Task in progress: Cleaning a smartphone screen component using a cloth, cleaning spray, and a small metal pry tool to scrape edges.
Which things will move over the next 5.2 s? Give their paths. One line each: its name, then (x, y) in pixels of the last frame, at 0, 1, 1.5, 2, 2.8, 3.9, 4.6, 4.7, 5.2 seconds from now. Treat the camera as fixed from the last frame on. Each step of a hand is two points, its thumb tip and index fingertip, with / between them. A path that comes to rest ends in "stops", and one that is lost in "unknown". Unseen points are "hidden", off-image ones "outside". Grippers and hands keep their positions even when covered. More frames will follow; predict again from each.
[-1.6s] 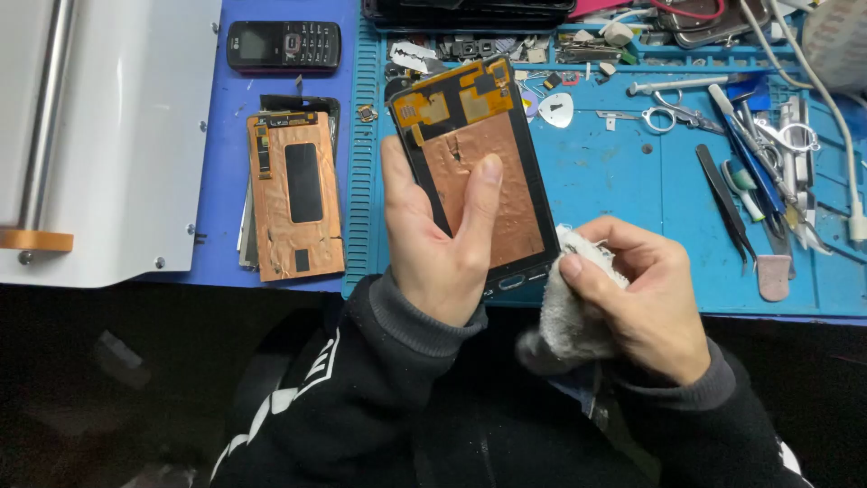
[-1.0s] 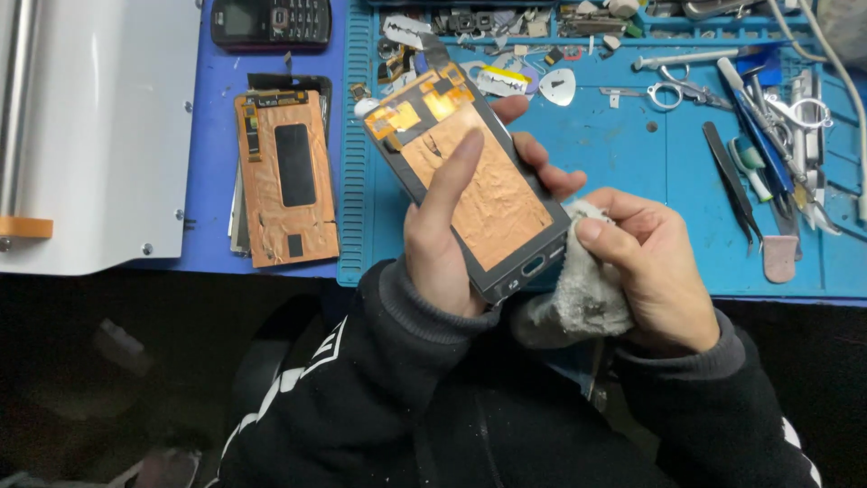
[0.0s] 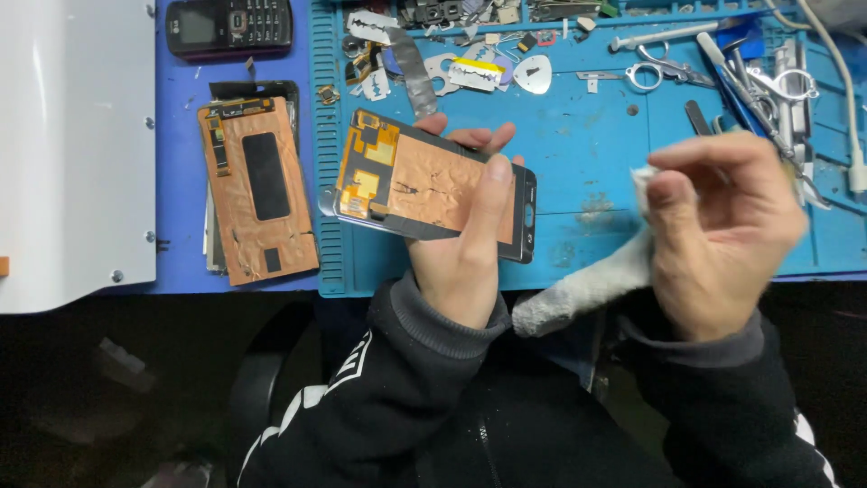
black phone screen with copper backing and yellow flex cable: (435, 186) (487, 203) (479, 204) (472, 208) stops
white cleaning cloth: (610, 274) (611, 248) (609, 245) (779, 301) (562, 330) (640, 309) (589, 295) (584, 300) (643, 350)
left hand: (503, 173)/(444, 118) (429, 304)/(370, 167) (506, 244)/(511, 145) (501, 254)/(500, 159) (574, 282)/(578, 270) (643, 337)/(643, 337) (575, 251)/(573, 214) (571, 243)/(568, 204) (615, 318)/(632, 289)
right hand: (647, 175)/(666, 158) (622, 223)/(635, 189) (621, 219)/(636, 185) (837, 274)/(841, 212) (612, 331)/(600, 294) (647, 341)/(637, 307) (647, 296)/(617, 265) (627, 320)/(606, 270) (692, 312)/(667, 275)

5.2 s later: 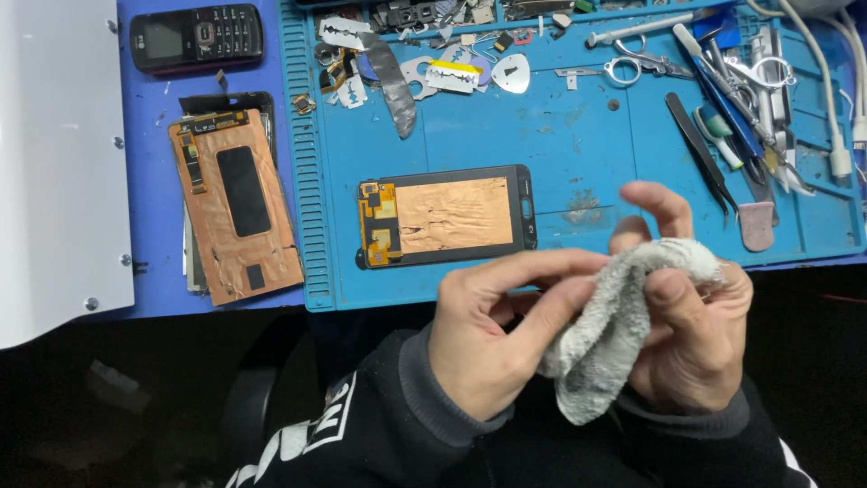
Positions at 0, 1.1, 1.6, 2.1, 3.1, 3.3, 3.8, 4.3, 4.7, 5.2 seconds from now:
white cleaning cloth: (612, 320) (586, 216) (549, 176) (550, 191) (553, 210) (541, 172) (539, 160) (554, 180) (543, 158) (545, 166)
left hand: (585, 293)/(600, 265) (507, 228)/(479, 139) stops
right hand: (653, 283)/(631, 249) (604, 257)/(568, 213) (556, 195)/(544, 179) (568, 210)/(542, 185) (576, 215)/(548, 195) (565, 201)/(539, 179) (571, 199)/(533, 167) (585, 211)/(542, 177) (577, 200)/(539, 165) (579, 202)/(536, 159)

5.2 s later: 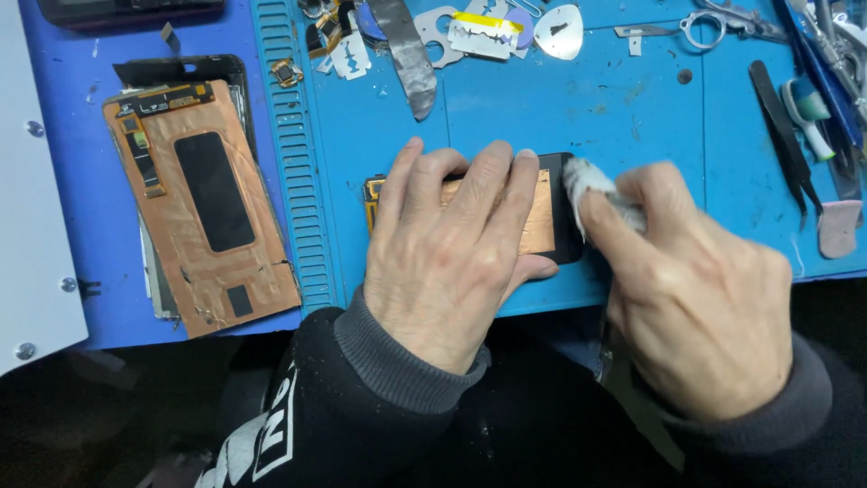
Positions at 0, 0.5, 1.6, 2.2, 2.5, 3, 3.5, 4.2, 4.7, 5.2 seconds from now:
white cleaning cloth: (601, 194) (601, 187) (615, 175) (623, 204) (622, 190) (606, 216) (614, 228) (615, 240) (614, 259) (617, 267)
right hand: (641, 243)/(591, 185) (652, 242)/(595, 187) (653, 227)/(601, 175) (666, 248)/(610, 185) (647, 230)/(599, 178) (652, 242)/(601, 203) (649, 270)/(604, 234) (641, 270)/(605, 234) (645, 285)/(605, 244) (644, 294)/(603, 251)

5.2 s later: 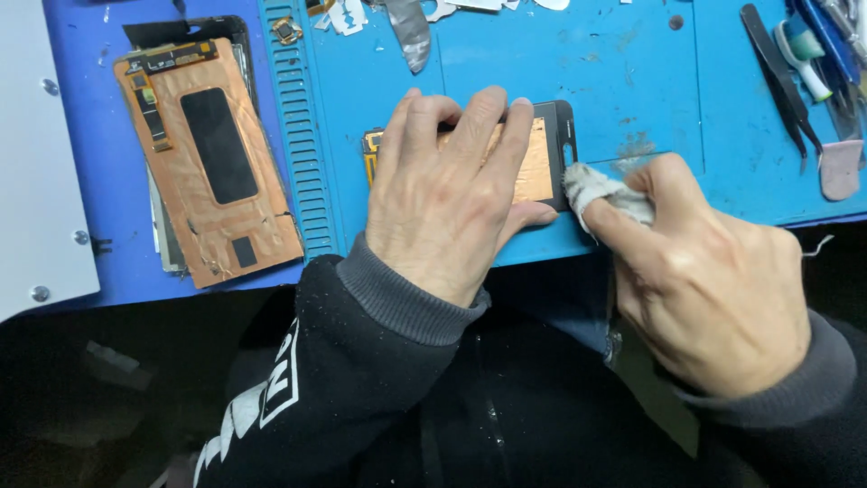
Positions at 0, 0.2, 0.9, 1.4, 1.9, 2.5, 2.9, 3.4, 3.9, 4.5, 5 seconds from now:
white cleaning cloth: (606, 197) (596, 167) (610, 198) (602, 192) (605, 177) (593, 175) (652, 226) (606, 194) (602, 199) (602, 161) (601, 166)
right hand: (632, 222)/(590, 182) (626, 216)/(594, 179) (633, 224)/(595, 187) (639, 254)/(599, 203) (637, 219)/(602, 182) (602, 216)/(597, 190) (677, 275)/(633, 224) (630, 207)/(599, 176) (615, 200)/(594, 168) (621, 195)/(588, 153) (631, 202)/(588, 161)

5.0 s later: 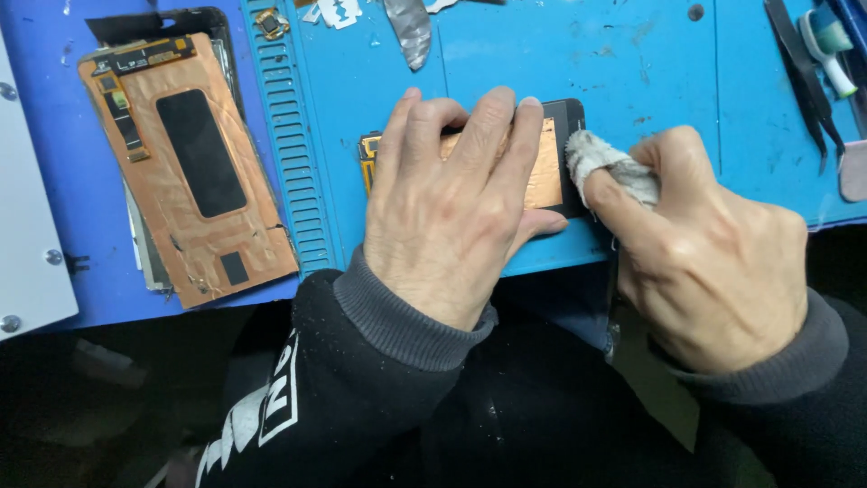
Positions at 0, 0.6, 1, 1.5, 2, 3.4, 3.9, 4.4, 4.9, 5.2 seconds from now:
white cleaning cloth: (610, 167) (616, 194) (599, 138) (601, 139) (610, 156) (742, 131) stops
thin metal pry tool: hidden hidden hidden hidden hidden outside outside (656, 269) (829, 247) (791, 158)
left hand: (556, 222)/(528, 100) (556, 221)/(525, 105) (551, 219)/(524, 104) (550, 225)/(523, 103) (549, 224)/(523, 103) (569, 238)/(550, 125) (557, 239)/(536, 129) (552, 241)/(526, 133) (554, 239)/(524, 133) (556, 232)/(522, 126)
right hand: (644, 210)/(600, 167) (639, 207)/(606, 170) (627, 159)/(600, 131) (620, 160)/(599, 126) (627, 174)/(596, 132) outside outside (697, 329)/(664, 303) (806, 260)/(767, 219) (698, 151)/(723, 145)

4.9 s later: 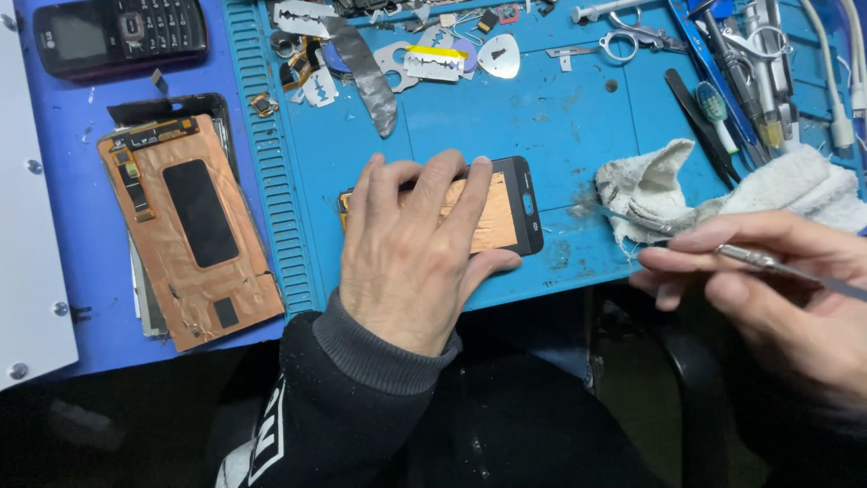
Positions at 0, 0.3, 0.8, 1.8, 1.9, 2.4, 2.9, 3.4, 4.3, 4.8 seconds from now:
thin metal pry tool: (741, 255) (696, 181) (669, 214) (632, 230) (634, 234) (627, 237) (626, 232) (622, 231) (630, 228) (630, 230)
left hand: (514, 258)/(480, 167) (514, 252)/(477, 161) (517, 235)/(471, 154) stops
right hand: (725, 267)/(692, 234) (625, 178)/(644, 172) (588, 182)/(639, 178) (557, 198)/(596, 183) (560, 199)/(584, 192) (554, 192)/(595, 187) (551, 194)/(584, 187) (551, 195)/(579, 189) (558, 190)/(595, 182) (560, 196)/(598, 177)

